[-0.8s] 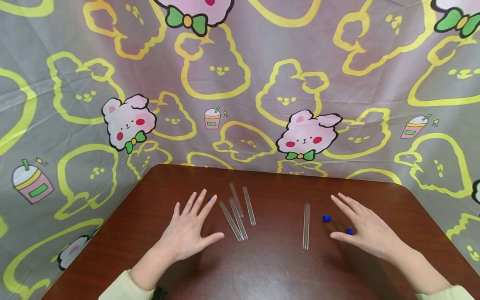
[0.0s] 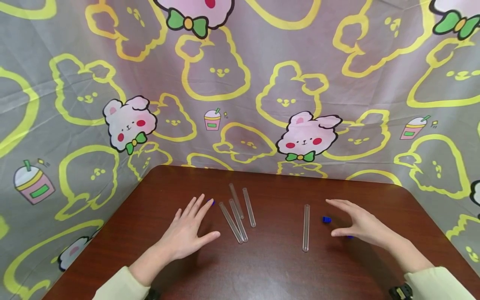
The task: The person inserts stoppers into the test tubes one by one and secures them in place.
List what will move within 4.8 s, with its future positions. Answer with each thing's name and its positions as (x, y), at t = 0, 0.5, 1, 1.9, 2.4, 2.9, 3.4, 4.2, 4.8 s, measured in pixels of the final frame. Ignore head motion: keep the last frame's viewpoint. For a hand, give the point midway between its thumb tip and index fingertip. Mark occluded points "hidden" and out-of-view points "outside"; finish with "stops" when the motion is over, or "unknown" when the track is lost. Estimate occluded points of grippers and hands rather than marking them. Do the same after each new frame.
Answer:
blue stopper: (326, 220) (326, 220) (326, 220) (326, 220) (326, 220) (328, 222) (332, 220) (336, 224) (342, 227)
left hand: (216, 216) (209, 217) (201, 212) (208, 203) (215, 208) (220, 211) (221, 213) (223, 213) (225, 212)
right hand: (329, 218) (328, 217) (325, 221) (323, 222) (324, 223) (324, 224) (329, 222) (333, 226) (339, 229)

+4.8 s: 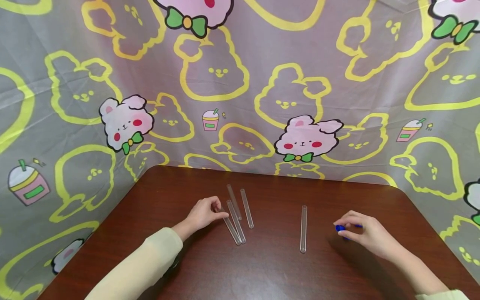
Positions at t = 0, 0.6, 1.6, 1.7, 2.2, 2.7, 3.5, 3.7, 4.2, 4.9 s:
clear test tube: (229, 224) (227, 225) (208, 223) (207, 223) (205, 216) (204, 215) (213, 214) (219, 212) (227, 211) (240, 212)
blue stopper: (340, 228) (341, 230) (340, 237) (338, 237) (330, 232) (325, 227) (315, 220) (312, 218) (303, 206) (286, 195)
left hand: (223, 213) (221, 213) (216, 214) (216, 214) (214, 207) (214, 208) (226, 209) (230, 209) (239, 208) (251, 209)
right hand: (337, 230) (338, 232) (338, 240) (337, 239) (328, 235) (323, 230) (313, 222) (311, 221) (302, 210) (287, 197)

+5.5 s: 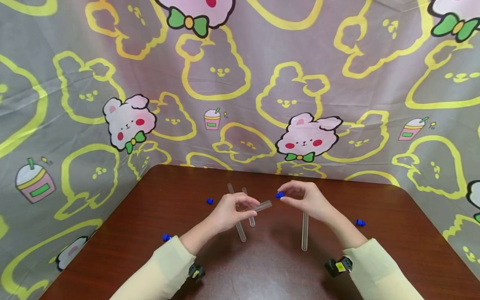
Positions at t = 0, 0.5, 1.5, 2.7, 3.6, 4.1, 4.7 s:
clear test tube: (246, 213) (246, 213) (249, 215) (249, 222) (222, 219) (194, 218) (186, 225)
blue stopper: (280, 195) (277, 199) (274, 204) (272, 213) (243, 205) (215, 193) (199, 197)
left hand: (258, 210) (258, 210) (260, 212) (257, 221) (230, 216) (205, 208) (193, 211)
right hand: (280, 196) (277, 201) (274, 205) (273, 215) (289, 217) (296, 221) (301, 223)

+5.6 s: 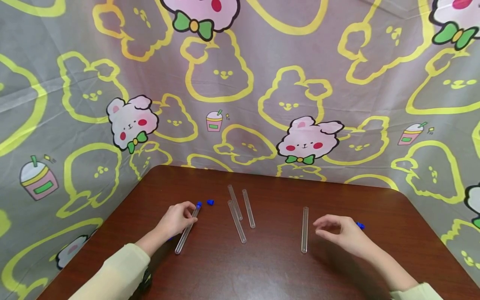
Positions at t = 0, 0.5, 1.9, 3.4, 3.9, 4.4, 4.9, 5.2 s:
blue stopper: (348, 236) (348, 236) (348, 236) (348, 236) (345, 235) (339, 234) stops
left hand: (195, 215) (195, 217) (200, 207) (229, 215) (235, 219) stops
right hand: (315, 230) (316, 231) (332, 231) (348, 235) (343, 237) (337, 237) stops

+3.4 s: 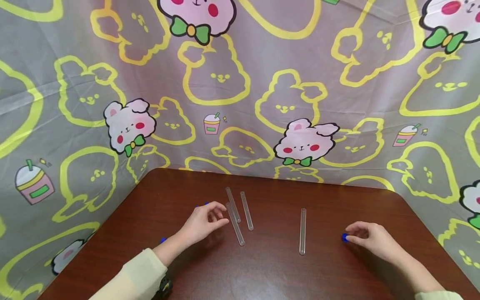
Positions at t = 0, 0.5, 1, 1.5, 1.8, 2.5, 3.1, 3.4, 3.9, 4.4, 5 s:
clear test tube: (235, 224) (235, 224) (235, 224) (235, 224) (235, 224) (235, 224) (236, 225) (234, 225) (224, 223) (219, 221) (222, 216)
blue stopper: (344, 238) (341, 236) (335, 236) (335, 236) (335, 236) (335, 232) (336, 233) (336, 234) (337, 235) (337, 235) (334, 231)
left hand: (227, 217) (232, 221) (233, 223) (233, 222) (233, 220) (236, 223) (237, 222) (234, 222) (226, 221) (220, 220) (223, 215)
right hand: (346, 236) (340, 239) (334, 238) (332, 239) (333, 240) (332, 234) stops

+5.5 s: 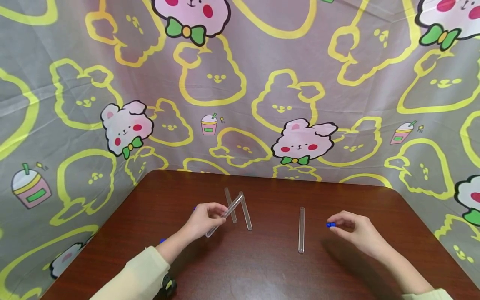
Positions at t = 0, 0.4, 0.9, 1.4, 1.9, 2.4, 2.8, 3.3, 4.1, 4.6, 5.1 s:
clear test tube: (225, 216) (230, 217) (239, 221) (245, 224) (250, 226) (253, 228) (255, 229) (258, 231) (259, 232) (257, 231) (247, 233)
blue stopper: (331, 224) (325, 221) (318, 216) (309, 216) (300, 213) (293, 215) (288, 217) (286, 221) (287, 223) (285, 223) (274, 223)
left hand: (226, 217) (232, 218) (240, 223) (247, 226) (251, 229) (254, 230) (255, 232) (257, 235) (259, 235) (256, 234) (247, 236)
right hand: (329, 227) (324, 223) (318, 220) (310, 218) (302, 214) (292, 215) (288, 218) (285, 223) (286, 224) (289, 221) (299, 220)

